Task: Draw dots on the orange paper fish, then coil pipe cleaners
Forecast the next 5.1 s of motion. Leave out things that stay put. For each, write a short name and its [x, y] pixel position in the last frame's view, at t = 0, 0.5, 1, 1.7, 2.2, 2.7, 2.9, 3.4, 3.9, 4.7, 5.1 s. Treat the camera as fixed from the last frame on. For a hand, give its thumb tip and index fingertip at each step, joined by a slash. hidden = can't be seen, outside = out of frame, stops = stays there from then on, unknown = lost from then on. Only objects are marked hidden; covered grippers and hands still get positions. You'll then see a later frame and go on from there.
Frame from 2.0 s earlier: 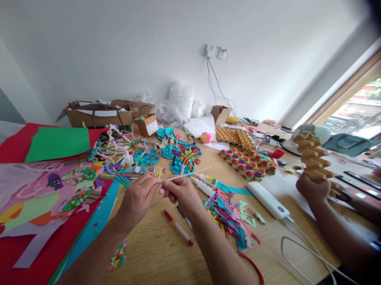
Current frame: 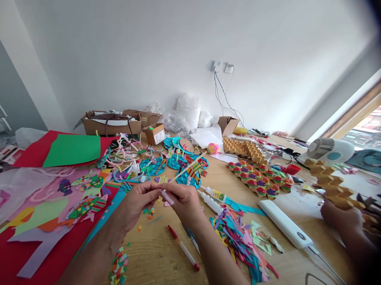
thin wooden stick: [186, 169] [196, 188] [180, 163] [184, 168] [188, 179] [180, 182] [181, 181] [181, 174] [184, 178] stops
light pink pipe cleaner: [167, 197] [171, 186] [158, 179] [161, 191] [162, 189] [159, 190] [161, 189] [159, 189] [162, 188] [160, 193] [162, 190]
left hand: [164, 190]/[162, 194] [167, 195]/[171, 201] [160, 190]/[158, 192] [163, 190]/[162, 195] [160, 189]/[165, 189] [162, 189]/[166, 185] [160, 189]/[165, 192] [156, 185]/[158, 189] [166, 195]/[164, 198] [164, 194]/[163, 200] [162, 190]/[162, 197]
right hand: [161, 191]/[154, 191] [168, 184]/[169, 192] [173, 184]/[169, 186] [164, 188]/[163, 195] [163, 188]/[164, 194] [164, 188]/[164, 196] [161, 190]/[163, 198] [162, 186]/[162, 199] [161, 194]/[166, 191] [161, 192]/[161, 194] [161, 189]/[164, 195]

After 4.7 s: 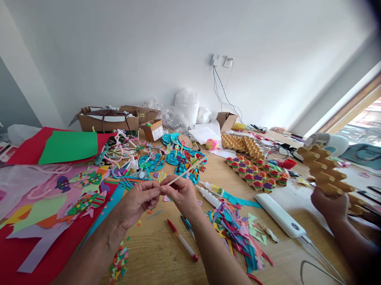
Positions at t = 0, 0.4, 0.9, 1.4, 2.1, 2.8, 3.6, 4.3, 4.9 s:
thin wooden stick: [182, 173] [181, 173] [182, 175] [179, 177] [182, 175] [175, 160] [184, 174] [175, 166] hidden
light pink pipe cleaner: [159, 188] [161, 185] [163, 187] [158, 183] [161, 187] [152, 184] [162, 184] [158, 182] [166, 192]
left hand: [163, 189]/[162, 195] [160, 185]/[161, 192] [160, 184]/[163, 186] [156, 182]/[161, 184] [165, 191]/[164, 193] [159, 184]/[157, 189] [161, 185]/[164, 189] [159, 182]/[159, 188] [165, 192]/[168, 199]
right hand: [160, 187]/[160, 189] [160, 184]/[163, 190] [162, 182]/[165, 191] [158, 182]/[161, 195] [161, 190]/[164, 187] [163, 183]/[168, 182] [163, 183]/[165, 189] [161, 183]/[159, 188] [169, 190]/[170, 195]

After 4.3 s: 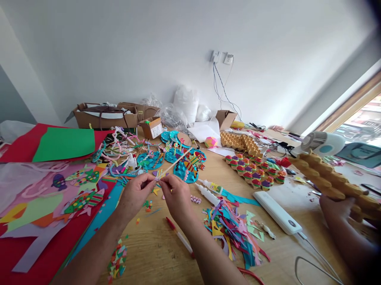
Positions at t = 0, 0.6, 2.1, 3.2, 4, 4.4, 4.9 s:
thin wooden stick: [174, 164] hidden hidden [184, 232] [162, 230] [164, 258] [171, 263]
light pink pipe cleaner: [157, 180] [165, 191] [165, 203] [160, 183] [125, 167] [146, 184] [161, 198]
left hand: [158, 180]/[158, 186] [164, 190]/[167, 197] [160, 197]/[157, 208] [161, 187]/[163, 188] [141, 173]/[136, 171] [156, 184]/[156, 187] [168, 199]/[168, 199]
right hand: [159, 181]/[158, 186] [168, 188]/[169, 193] [166, 204]/[166, 208] [161, 196]/[165, 194] [166, 234]/[163, 237] [167, 239]/[162, 244] [167, 205]/[171, 202]

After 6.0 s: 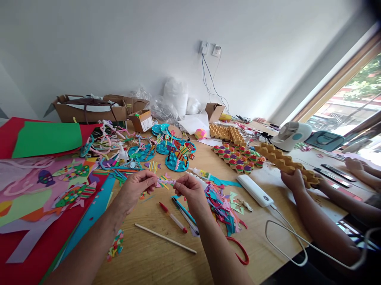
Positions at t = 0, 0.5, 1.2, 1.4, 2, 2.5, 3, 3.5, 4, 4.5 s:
light pink pipe cleaner: [166, 181] [181, 184] [192, 184] [188, 185] [180, 180] stops
left hand: [159, 177]/[158, 178] [158, 179]/[160, 177] [152, 175]/[154, 174] [152, 175]/[153, 174] [174, 181]/[175, 181] [179, 178]/[179, 178] [178, 178]/[178, 176] [176, 179]/[175, 175] [165, 178]/[170, 179] [155, 173]/[156, 178]
right hand: [175, 182]/[177, 184] [192, 189]/[191, 189] [195, 187]/[192, 187] [194, 189]/[189, 189] [186, 185]/[187, 184] [190, 184]/[187, 185] [192, 184]/[188, 185] [189, 185]/[189, 186] [194, 182]/[194, 185] [145, 215]/[143, 221]

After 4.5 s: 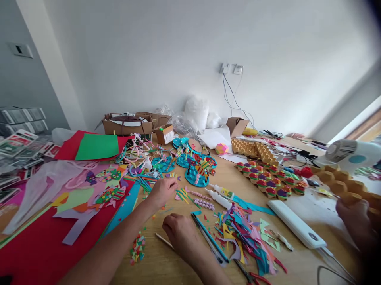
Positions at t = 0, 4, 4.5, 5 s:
right hand: [166, 225]/[164, 232] [160, 232]/[160, 239] [158, 233]/[159, 240] [157, 234]/[159, 240]

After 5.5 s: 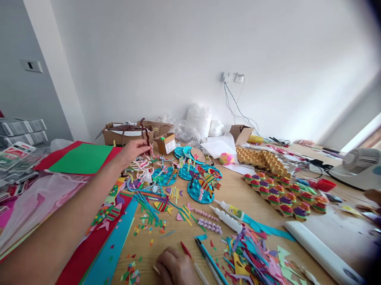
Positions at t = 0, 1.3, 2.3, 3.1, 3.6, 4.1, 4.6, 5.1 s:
dark brown pipe cleaner: [147, 138] [174, 192] [153, 188] [145, 179] [144, 174] [137, 173] [138, 173] [144, 175]
left hand: [153, 147]/[152, 149] [164, 186]/[168, 182] [153, 179]/[151, 179] [157, 184]/[162, 177] [173, 197]/[170, 203] [171, 194]/[168, 199] [169, 190]/[163, 193] [172, 192]/[168, 196]
right hand: [160, 262]/[157, 269] [179, 212]/[174, 221] [171, 213]/[174, 220] [174, 207]/[174, 214] [173, 215]/[171, 225] [177, 212]/[174, 223] [176, 209]/[173, 217] [172, 211]/[172, 207]

